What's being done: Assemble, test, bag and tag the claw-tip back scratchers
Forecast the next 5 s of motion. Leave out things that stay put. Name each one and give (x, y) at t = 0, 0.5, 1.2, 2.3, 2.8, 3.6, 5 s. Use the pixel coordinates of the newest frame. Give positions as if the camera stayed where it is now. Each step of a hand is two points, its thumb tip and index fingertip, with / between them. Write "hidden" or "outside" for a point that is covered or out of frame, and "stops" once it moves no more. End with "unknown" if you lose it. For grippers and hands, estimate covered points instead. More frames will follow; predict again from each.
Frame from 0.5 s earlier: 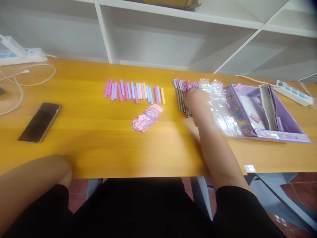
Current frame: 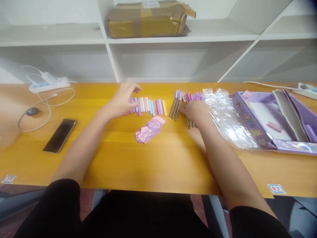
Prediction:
telescopic back scratcher with yellow claw: hidden (187, 108) (239, 83) (225, 75) (242, 76) (203, 90) (163, 114)
yellow handle sleeve: (147, 104) (147, 104) (145, 97) (138, 98) (139, 101) (128, 96) (137, 114)
right hand: (183, 108)/(188, 107) (182, 109)/(190, 113) (237, 80)/(234, 89) (226, 63)/(208, 78) (229, 72)/(206, 85) (264, 63)/(235, 81) (165, 116)/(166, 108)

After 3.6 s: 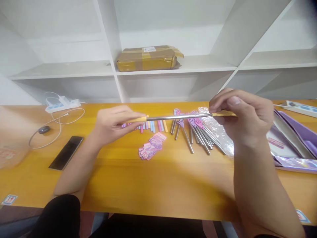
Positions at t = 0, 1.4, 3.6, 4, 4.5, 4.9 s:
telescopic back scratcher with yellow claw: (193, 116) (164, 133) (184, 94) (181, 97) (173, 102) (175, 101)
yellow handle sleeve: (136, 120) (142, 133) (81, 98) (81, 98) (81, 99) (87, 101)
left hand: (141, 123)/(146, 119) (148, 138)/(150, 130) (88, 98)/(85, 102) (86, 102)/(84, 104) (86, 102)/(83, 105) (92, 103)/(94, 108)
right hand: (233, 98)/(217, 109) (166, 135)/(166, 128) unknown

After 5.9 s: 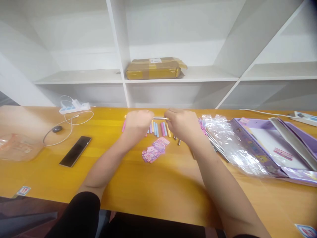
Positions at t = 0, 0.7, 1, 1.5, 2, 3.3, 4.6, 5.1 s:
telescopic back scratcher with yellow claw: (162, 118) (166, 120) (161, 120) (178, 103) (179, 103) (159, 114) (157, 116) (160, 106)
yellow handle sleeve: (141, 118) (144, 120) (138, 120) (95, 101) (96, 101) hidden (136, 116) (123, 108)
left hand: (144, 122)/(146, 125) (149, 121)/(153, 124) (145, 121)/(147, 124) (105, 102)/(107, 107) (103, 102)/(104, 104) unknown
right hand: (170, 118)/(169, 122) (172, 120)/(170, 123) (170, 119)/(168, 123) (245, 105)/(239, 108) (241, 106)/(244, 99) (170, 111)/(168, 117) (166, 113)/(164, 118) (189, 103)/(187, 106)

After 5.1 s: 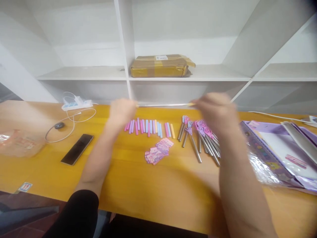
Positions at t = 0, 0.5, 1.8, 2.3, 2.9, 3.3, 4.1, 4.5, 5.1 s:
telescopic back scratcher with yellow claw: (166, 105) (192, 98) (195, 97) (198, 98) (168, 115) (165, 117) (157, 108) (158, 110) (180, 120)
yellow handle sleeve: (126, 106) (97, 97) (96, 96) (100, 97) (146, 116) (143, 117) (138, 111) (139, 113) (164, 129)
left hand: (126, 107)/(127, 111) (102, 98)/(103, 103) (99, 98)/(100, 103) (104, 99)/(104, 104) (144, 116)/(145, 119) (146, 120)/(148, 123) (142, 113)/(143, 116) (145, 115)/(144, 118) (181, 132)/(180, 135)
right hand: (199, 103)/(195, 106) (275, 99)/(281, 92) unknown

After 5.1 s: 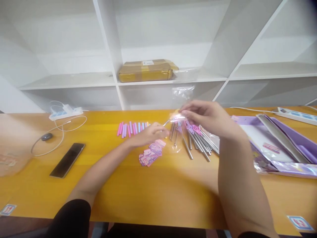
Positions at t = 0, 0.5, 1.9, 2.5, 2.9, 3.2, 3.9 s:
telescopic back scratcher with yellow claw: (167, 122) (161, 114) (166, 121) (162, 121) (148, 108) (143, 111) (124, 106)
yellow handle sleeve: (155, 132) (156, 133) (181, 127) (178, 127) (167, 114) (161, 115) (144, 113)
clear plastic bag: (180, 116) (158, 105) (104, 94) (108, 94) (99, 95) (104, 98) (121, 105)
left hand: (169, 134)/(170, 137) (171, 134)/(167, 137) (140, 104)/(140, 104) (157, 117)/(155, 113) (141, 104)/(139, 103) (149, 109)/(148, 109) (153, 113)/(153, 112)
right hand: (181, 112)/(181, 115) (156, 117)/(160, 123) (165, 120)/(174, 130) (159, 119)/(154, 112) (171, 117)/(176, 126) (165, 117)/(173, 127) (159, 117)/(165, 117)

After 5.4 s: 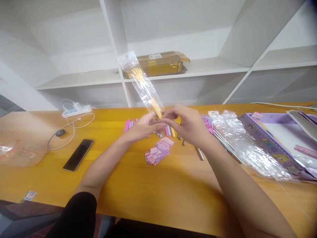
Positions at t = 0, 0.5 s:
clear plastic bag: (143, 86) (138, 81)
left hand: (169, 127)/(168, 120) (167, 124)/(168, 113)

